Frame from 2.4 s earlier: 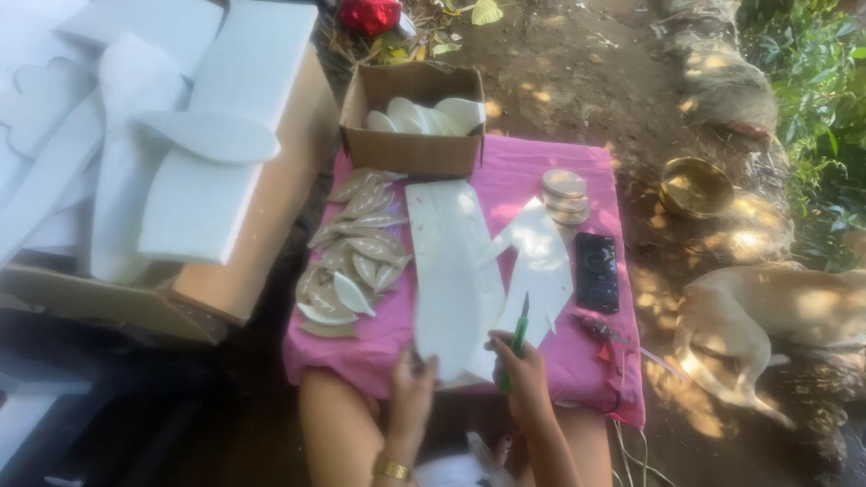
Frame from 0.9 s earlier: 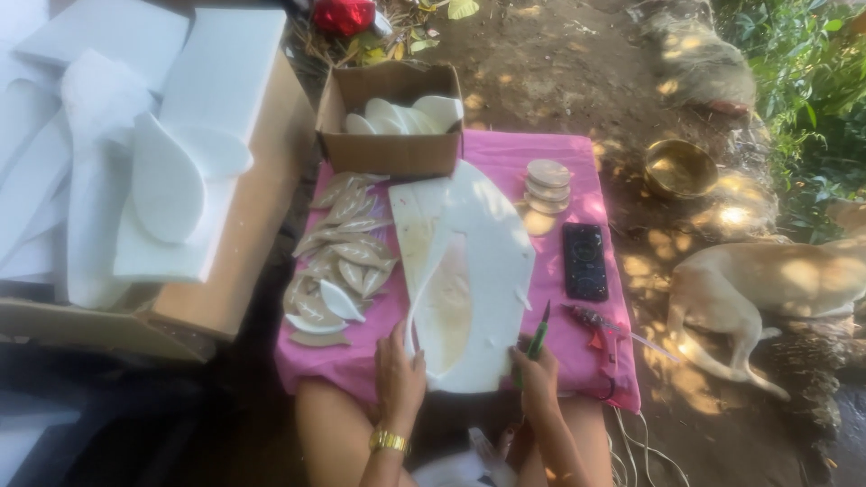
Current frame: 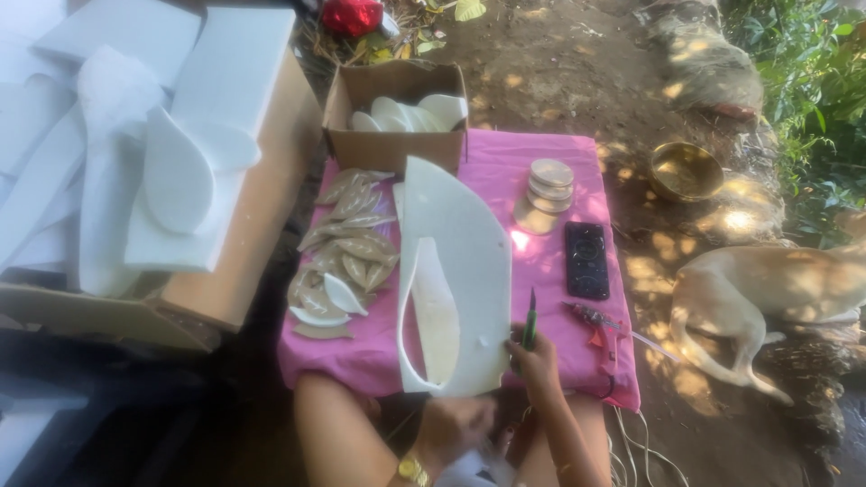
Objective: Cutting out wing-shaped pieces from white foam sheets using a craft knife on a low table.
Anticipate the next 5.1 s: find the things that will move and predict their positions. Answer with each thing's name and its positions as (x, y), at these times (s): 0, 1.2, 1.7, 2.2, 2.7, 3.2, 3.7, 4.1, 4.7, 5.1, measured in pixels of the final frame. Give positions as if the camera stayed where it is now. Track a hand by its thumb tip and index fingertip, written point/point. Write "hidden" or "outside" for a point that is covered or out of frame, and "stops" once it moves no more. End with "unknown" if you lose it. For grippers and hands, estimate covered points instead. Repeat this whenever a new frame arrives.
green craft knife: (529, 329) (483, 259) (468, 248) (473, 247) (475, 247) (475, 248) (482, 254) stops
white foam sheet with cut-out hole: (460, 277) (452, 315) stops
left hand: (489, 404)/(481, 423) (471, 289)/(454, 261) stops
right hand: (507, 345)/(510, 329) (487, 274)/(481, 257) (479, 266)/(469, 251) (489, 269)/(473, 250) (493, 268)/(474, 247) (492, 269)/(475, 253) (494, 270)/(481, 262) (492, 266)/(482, 257) (497, 272)/(480, 256) (498, 281)/(477, 256)

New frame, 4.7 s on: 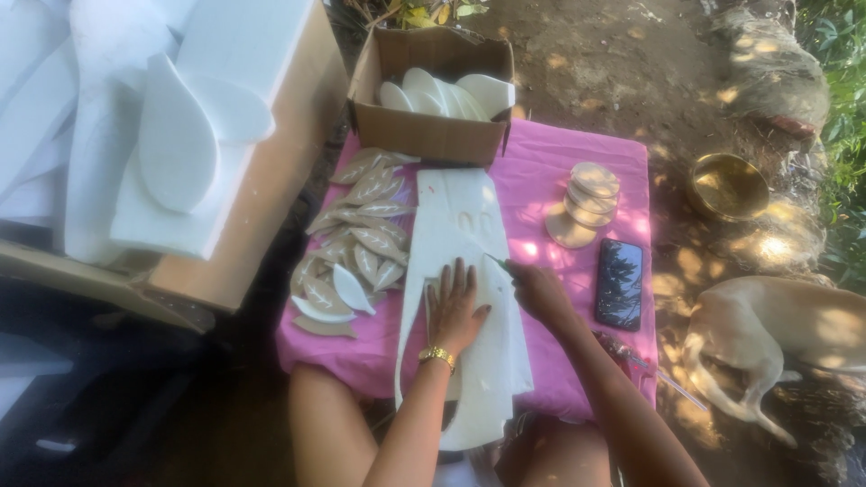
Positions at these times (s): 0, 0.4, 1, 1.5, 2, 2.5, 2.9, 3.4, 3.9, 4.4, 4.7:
green craft knife: (503, 264) (501, 266) (503, 270) (500, 268) (502, 272) (503, 277) (504, 281) (505, 286) (507, 287) (507, 295) (506, 298)
right hand: (520, 288)/(503, 268) (518, 299)/(500, 267) (520, 303)/(499, 269) (516, 301)/(497, 269) (513, 297)/(497, 271) (511, 307)/(500, 283) (510, 308)/(501, 284) (512, 317)/(503, 292) (512, 317)/(507, 297) (513, 324)/(505, 304) (513, 332)/(505, 307)

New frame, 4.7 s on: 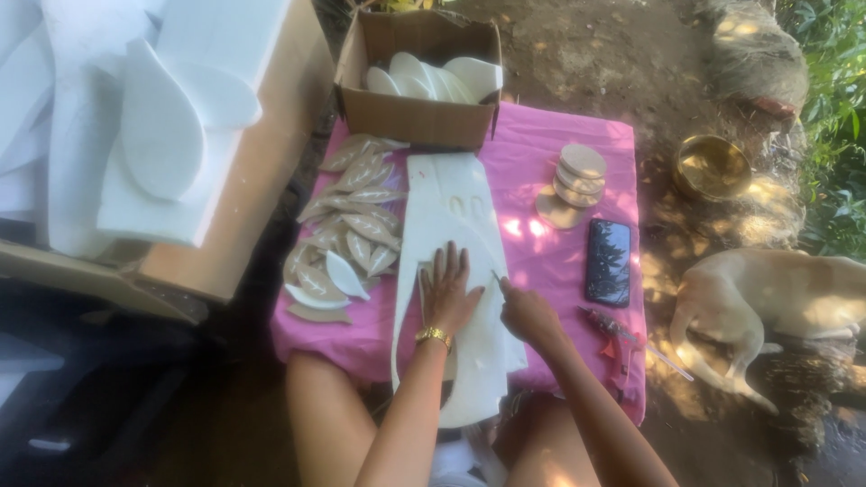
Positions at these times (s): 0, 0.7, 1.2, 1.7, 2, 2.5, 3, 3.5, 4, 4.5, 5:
green craft knife: (499, 280) (502, 288) (502, 298) (500, 301) (500, 307) (501, 317) (499, 319) (498, 329) (498, 337) (496, 344) (495, 350)
left hand: (483, 285)/(466, 250) (484, 286)/(465, 250) (483, 287)/(464, 251) (483, 285)/(465, 250) (483, 286)/(466, 250) (482, 287)/(465, 250) (483, 287)/(466, 250) (482, 286)/(465, 251) (481, 284)/(463, 248) (482, 286)/(464, 246) (496, 322)/(463, 247)
right hand: (507, 313)/(498, 289) (506, 315)/(500, 294) (504, 326)/(500, 302) (500, 326)/(500, 299) (499, 333)/(500, 306) (502, 340)/(501, 315) (500, 344)/(501, 317) (494, 360)/(498, 324) (501, 382)/(499, 334) (504, 369)/(497, 338) (503, 372)/(495, 345)

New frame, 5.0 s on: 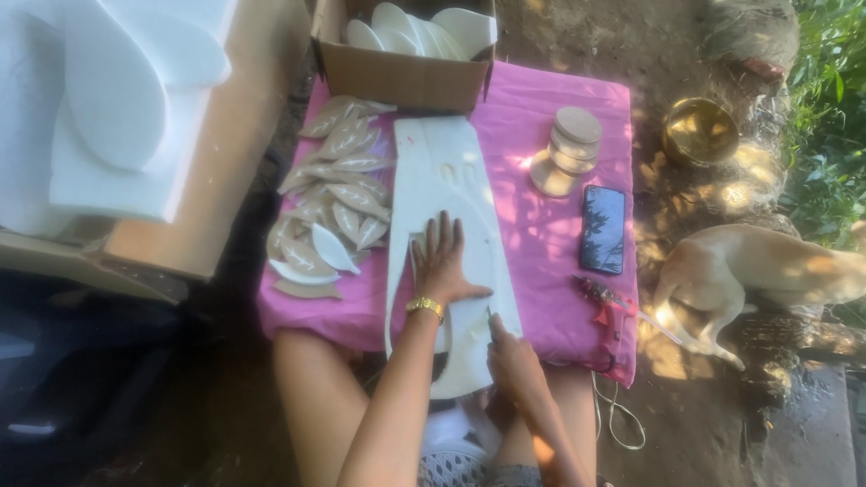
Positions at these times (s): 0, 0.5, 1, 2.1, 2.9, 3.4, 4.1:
green craft knife: (491, 321) (490, 327) (489, 332) (492, 348) (492, 352) (539, 356) (589, 285)
white foam sheet with cut-out hole: (448, 285) (448, 285) (447, 285) (447, 286) (450, 286) (455, 287) (480, 307)
left hand: (491, 293)/(456, 216) (490, 291)/(457, 216) (491, 291)/(457, 217) (491, 292)/(457, 217) (492, 292)/(457, 217) (493, 293)/(459, 218) (381, 257)/(344, 220)
right hand: (500, 342)/(491, 315) (500, 355)/(492, 325) (498, 357)/(488, 329) (498, 392)/(490, 345) (503, 384)/(494, 346) (529, 375)/(525, 380) (576, 321)/(575, 310)

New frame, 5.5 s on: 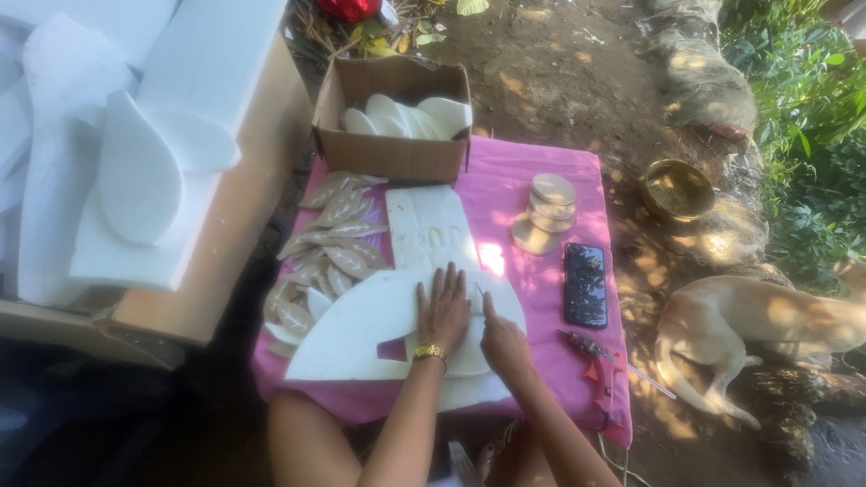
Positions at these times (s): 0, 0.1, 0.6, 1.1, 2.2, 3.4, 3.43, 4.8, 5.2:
green craft knife: (483, 298) (482, 298) (482, 297) (481, 297) (520, 321) (477, 309) (478, 308) (455, 297) (457, 303)
white foam sheet with cut-out hole: (413, 325) (413, 325) (410, 324) (409, 323) (412, 328) (466, 362) (465, 362) (461, 368) (461, 369)
left hand: (468, 300)/(463, 272) (467, 299)/(462, 272) (468, 299)/(462, 271) (467, 298)/(463, 271) (471, 299)/(468, 265) (436, 311)/(442, 303) (436, 313)/(440, 302) (441, 313)/(444, 280) (439, 312)/(442, 279)
right hand: (489, 330)/(482, 293) (488, 332)/(483, 297) (485, 323)/(478, 295) (485, 317)/(476, 294) (523, 343)/(522, 315) (477, 328)/(476, 297) (477, 327)/(477, 297) (463, 325)/(458, 297) (465, 333)/(459, 305)

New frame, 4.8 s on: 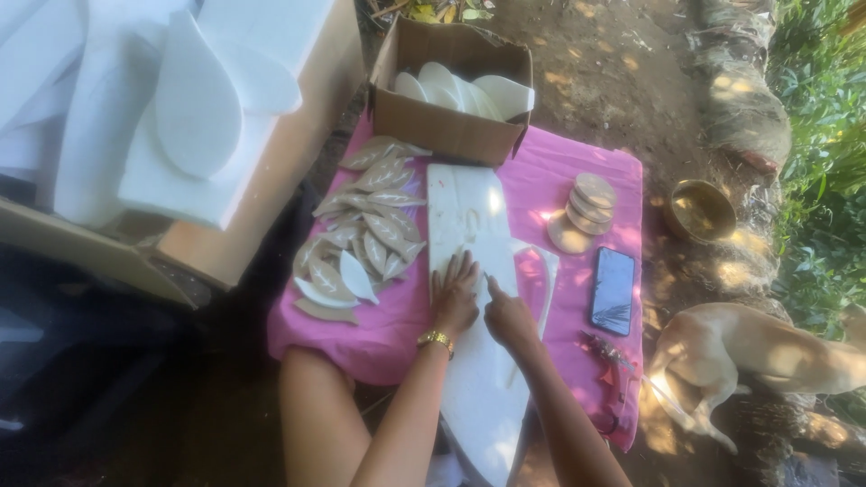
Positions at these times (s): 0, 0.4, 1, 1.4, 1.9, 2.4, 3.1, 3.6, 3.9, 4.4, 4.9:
green craft knife: (489, 281) (488, 288) (490, 297) (492, 301) (493, 310) (495, 317) (499, 335) (499, 343) (506, 340) (514, 320) (497, 306)
white foam sheet with cut-out hole: (484, 352) (485, 353) (485, 352) (487, 354) (485, 354) (485, 353) (485, 357) (485, 356) (486, 352) (496, 322) (483, 309)
left hand: (472, 295)/(479, 263) (471, 294)/(478, 262) (473, 295)/(478, 262) (475, 295)/(479, 263) (473, 294)/(478, 262) (474, 295)/(479, 263) (474, 295)/(478, 263) (474, 295)/(479, 262) (468, 280)/(467, 252) (445, 264)/(434, 240) (480, 297)/(482, 273)
right hand: (493, 310)/(490, 282) (493, 319)/(490, 290) (496, 325)/(488, 296) (497, 328)/(490, 300) (497, 339)/(489, 309) (498, 345)/(489, 316) (501, 363)/(493, 329) (496, 369)/(492, 337) (504, 361)/(499, 332) (510, 347)/(504, 314) (494, 332)/(486, 304)

